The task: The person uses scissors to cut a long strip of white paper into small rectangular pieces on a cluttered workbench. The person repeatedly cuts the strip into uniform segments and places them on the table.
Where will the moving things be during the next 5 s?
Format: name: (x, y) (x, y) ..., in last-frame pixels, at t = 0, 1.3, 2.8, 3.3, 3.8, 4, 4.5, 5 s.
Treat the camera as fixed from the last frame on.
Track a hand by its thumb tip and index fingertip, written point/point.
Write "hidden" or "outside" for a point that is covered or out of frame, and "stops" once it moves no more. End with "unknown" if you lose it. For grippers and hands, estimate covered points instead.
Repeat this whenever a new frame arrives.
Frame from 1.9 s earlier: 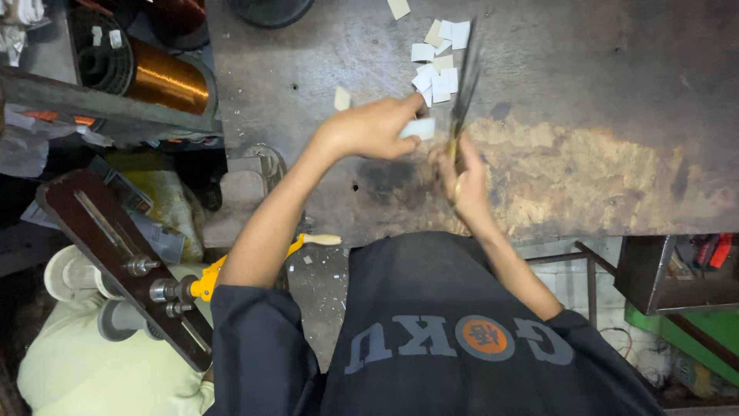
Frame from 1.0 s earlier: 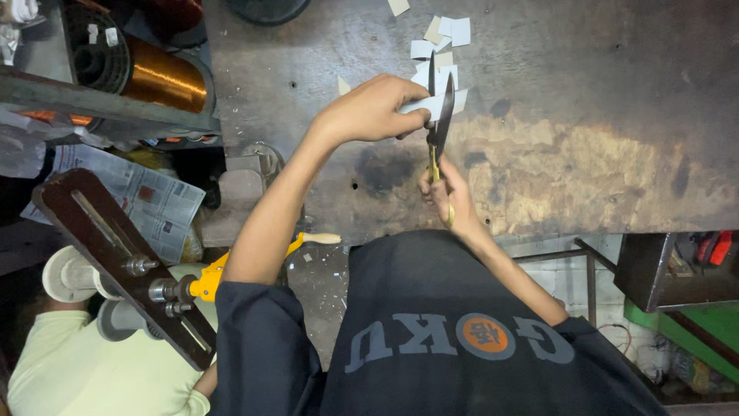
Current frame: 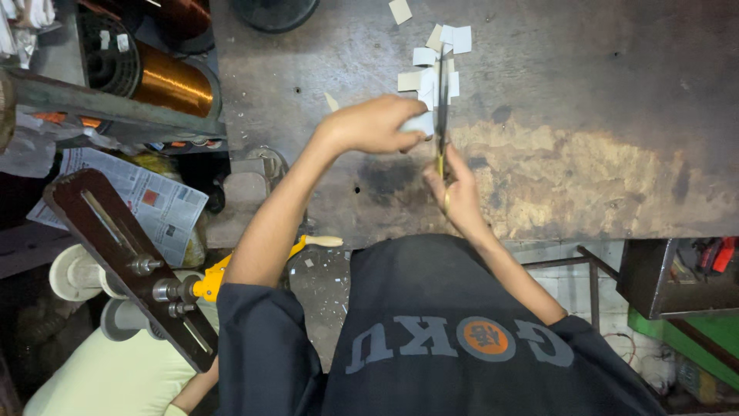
large brass-handled scissors: (441, 129) (432, 124) (469, 127) (430, 131) (427, 124) (459, 96) (476, 97) (433, 124)
short white paper strip: (416, 125) (415, 102) (424, 105) (422, 106) (415, 110) (416, 125) (426, 109) (422, 97)
left hand: (422, 136)/(416, 125) (417, 108)/(417, 108) (420, 112)/(417, 129) (421, 113)/(416, 129) (415, 116)/(410, 129) (423, 136)/(422, 110) (417, 120)/(418, 127) (421, 108)/(415, 113)
right hand: (422, 167)/(427, 145) (425, 174)/(420, 147) (464, 159)/(448, 148) (426, 176)/(423, 137) (412, 169)/(423, 134) (430, 137)/(445, 101) (456, 135)/(453, 126) (430, 169)/(426, 130)

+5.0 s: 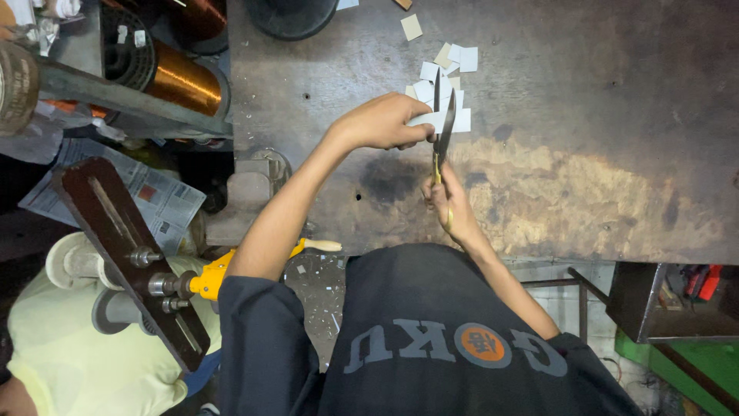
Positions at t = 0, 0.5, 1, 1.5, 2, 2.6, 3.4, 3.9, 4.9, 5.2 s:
large brass-handled scissors: (440, 148) (437, 141) (479, 112) (447, 168) (439, 150) (451, 145) (433, 128) (441, 115) (504, 141) (502, 113)
short white paper strip: (432, 121) (426, 121) (432, 144) (438, 128) (433, 126) (426, 117) (426, 80) (430, 87) hidden hidden
left hand: (430, 132)/(424, 136) (427, 131)/(419, 135) (424, 153)/(419, 157) (432, 136)/(430, 146) (429, 134)/(429, 141) (421, 116)/(426, 110) (431, 80)/(424, 64) (437, 87)/(431, 72) (388, 31)/(380, 14) (385, 5)/outside
right hand: (435, 189)/(432, 153) (419, 180)/(428, 150) (448, 146)/(468, 111) (444, 200)/(438, 173) (430, 188)/(434, 150) (435, 179)/(441, 157) (426, 161)/(426, 135) (432, 151)/(437, 117) (490, 161)/(495, 148) (489, 137)/(494, 124)

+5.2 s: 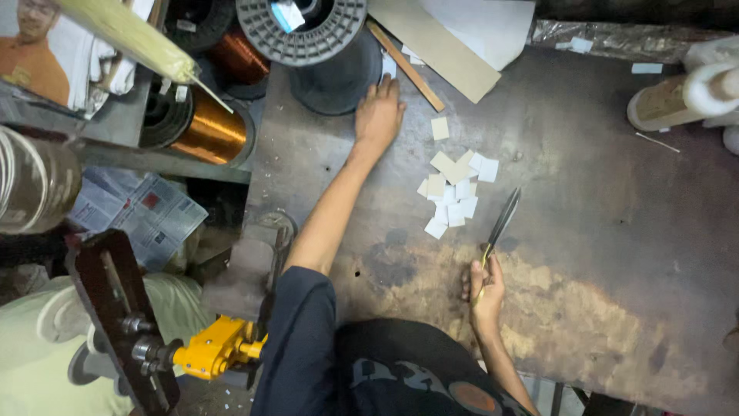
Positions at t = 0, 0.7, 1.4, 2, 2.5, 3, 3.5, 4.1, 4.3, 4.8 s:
large brass-handled scissors: (491, 243) (490, 229) (510, 246) (490, 370) (402, 385) (412, 393) (417, 365) (423, 374) (425, 359) (482, 354)
long white paper strip: (436, 46) (435, 14) (379, 397) outside hidden hidden outside outside outside outside
left hand: (403, 106)/(395, 82) (456, 78)/(481, 59) (426, 275)/(449, 273) (389, 380)/(405, 336) (386, 392)/(395, 339) (391, 391)/(403, 345) (395, 381)/(408, 346) (402, 390)/(420, 358) (405, 384)/(423, 354) (402, 386)/(419, 351)
right hand: (472, 264)/(482, 248) (471, 247)/(484, 236) (461, 281)/(497, 232) (434, 411)/(463, 346) outside/(382, 378) outside/(388, 386) (377, 410)/(404, 348) (393, 412)/(404, 350) (392, 394)/(407, 345) (425, 376)/(472, 332)

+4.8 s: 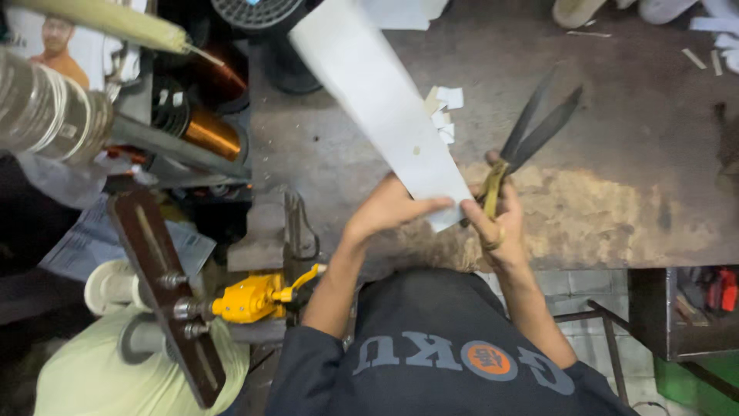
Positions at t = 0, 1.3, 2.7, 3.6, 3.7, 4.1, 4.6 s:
large brass-handled scissors: (506, 164) (421, 215) (408, 198) (418, 189) (417, 190) (413, 190) (410, 203)
long white paper strip: (387, 110) (361, 96) (384, 111) (396, 107) (398, 108) (390, 108) (377, 121)
left hand: (446, 198)/(450, 170) (369, 159)/(344, 103) (384, 174)/(366, 125) (392, 156)/(378, 113) (391, 157)/(378, 114) (386, 158)/(372, 113) (379, 179)/(363, 135)
right hand: (466, 203)/(493, 158) (432, 252)/(416, 238) (396, 238)/(400, 214) (396, 222)/(394, 205) (395, 220)/(395, 205) (394, 230)/(395, 214) (407, 240)/(405, 243)

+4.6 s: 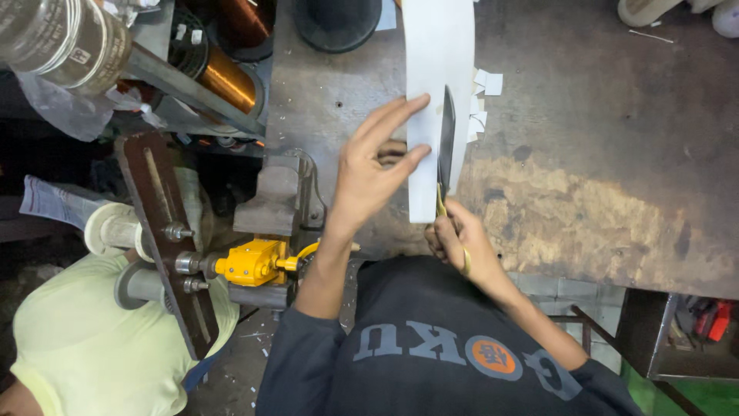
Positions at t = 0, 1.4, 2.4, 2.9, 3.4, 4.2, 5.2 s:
large brass-handled scissors: (443, 183) (446, 168) (445, 173) (451, 165) (450, 167) (462, 148) (476, 121)
long white paper strip: (439, 87) (455, 87) (450, 99) (455, 109) (449, 126) (447, 150) (441, 142)
left hand: (426, 149)/(421, 99) (437, 137)/(440, 85) (441, 117)/(448, 62) (447, 133)/(447, 70) (448, 109)/(448, 52) (454, 127)/(460, 76) (446, 119)/(431, 90)
right hand: (435, 219)/(429, 222) (420, 206)/(420, 186) (423, 208)/(423, 178) (421, 201)/(424, 184) (423, 199)/(423, 185) (434, 185)/(436, 158) (457, 143)/(463, 127)

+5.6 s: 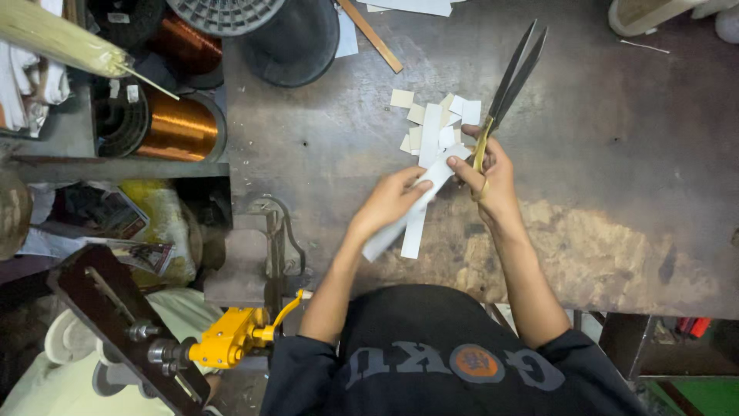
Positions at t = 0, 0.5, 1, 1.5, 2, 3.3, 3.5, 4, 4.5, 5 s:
large brass-handled scissors: (492, 118) (514, 163) (484, 213) (428, 240) (427, 232) (445, 243) (429, 242) (420, 223) (420, 218) (467, 187)
long white paper strip: (418, 199) (374, 206) (298, 223) (322, 233) (326, 230) (339, 214) (338, 220) (335, 223) (335, 216) (363, 222)
left hand: (433, 181)/(430, 165) (440, 239)/(439, 193) (392, 211)/(389, 183) (420, 221)/(418, 197) (419, 216)/(417, 192) (411, 208)/(409, 185) (409, 210)/(407, 185) (414, 215)/(411, 193) (414, 209)/(412, 188) (420, 225)/(430, 214)
right hand: (450, 163)/(462, 131) (460, 205)/(471, 169) (450, 248)/(457, 214) (423, 280)/(415, 236) (416, 271)/(414, 229) (435, 275)/(432, 233) (423, 273)/(419, 234) (414, 265)/(406, 227) (406, 256)/(410, 219) (437, 224)/(446, 186)

